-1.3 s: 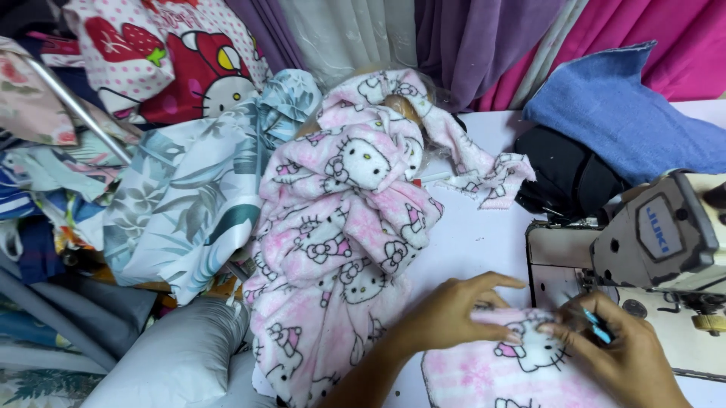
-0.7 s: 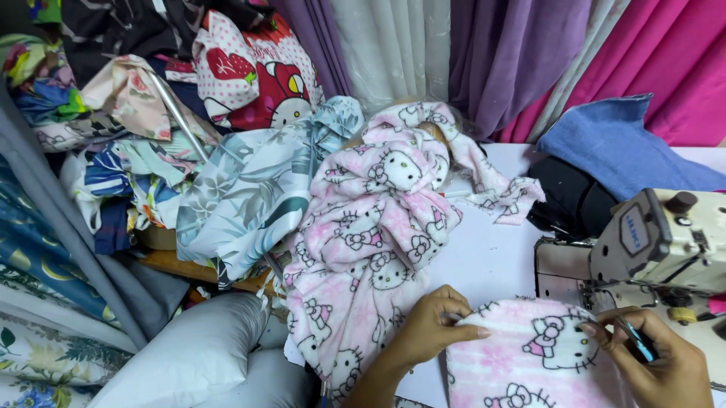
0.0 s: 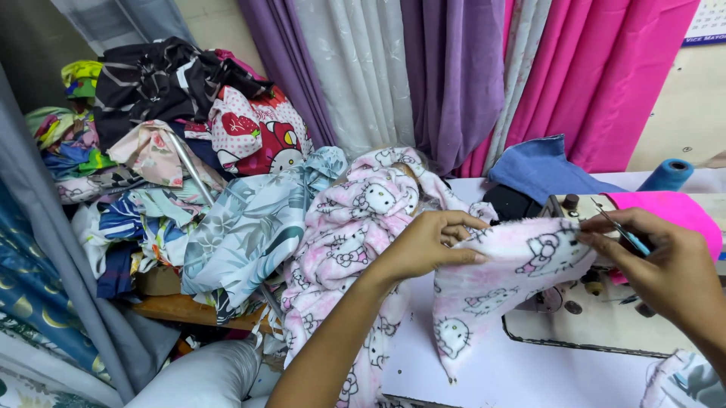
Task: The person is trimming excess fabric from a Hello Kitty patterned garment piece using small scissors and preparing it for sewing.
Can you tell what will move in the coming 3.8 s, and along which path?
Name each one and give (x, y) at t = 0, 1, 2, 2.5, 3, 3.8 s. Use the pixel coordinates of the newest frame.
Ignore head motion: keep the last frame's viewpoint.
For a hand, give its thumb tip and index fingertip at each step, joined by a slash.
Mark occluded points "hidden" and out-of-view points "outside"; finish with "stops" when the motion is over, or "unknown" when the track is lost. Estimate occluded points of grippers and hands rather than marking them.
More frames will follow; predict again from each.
pink Hello Kitty fleece garment piece: (505, 272) (479, 218) (489, 225) (545, 299) (540, 353) (539, 347)
small teal thread snips: (628, 237) (561, 156) (577, 154) (649, 231) (705, 291) (613, 378)
left hand: (482, 260)/(489, 227) (459, 183)/(442, 185) (470, 195)/(476, 185) (426, 230)/(420, 226) (473, 266)/(462, 255) (502, 341)/(492, 303)
right hand: (588, 243)/(587, 229) (536, 160)/(536, 150) (552, 158)/(558, 159) unknown

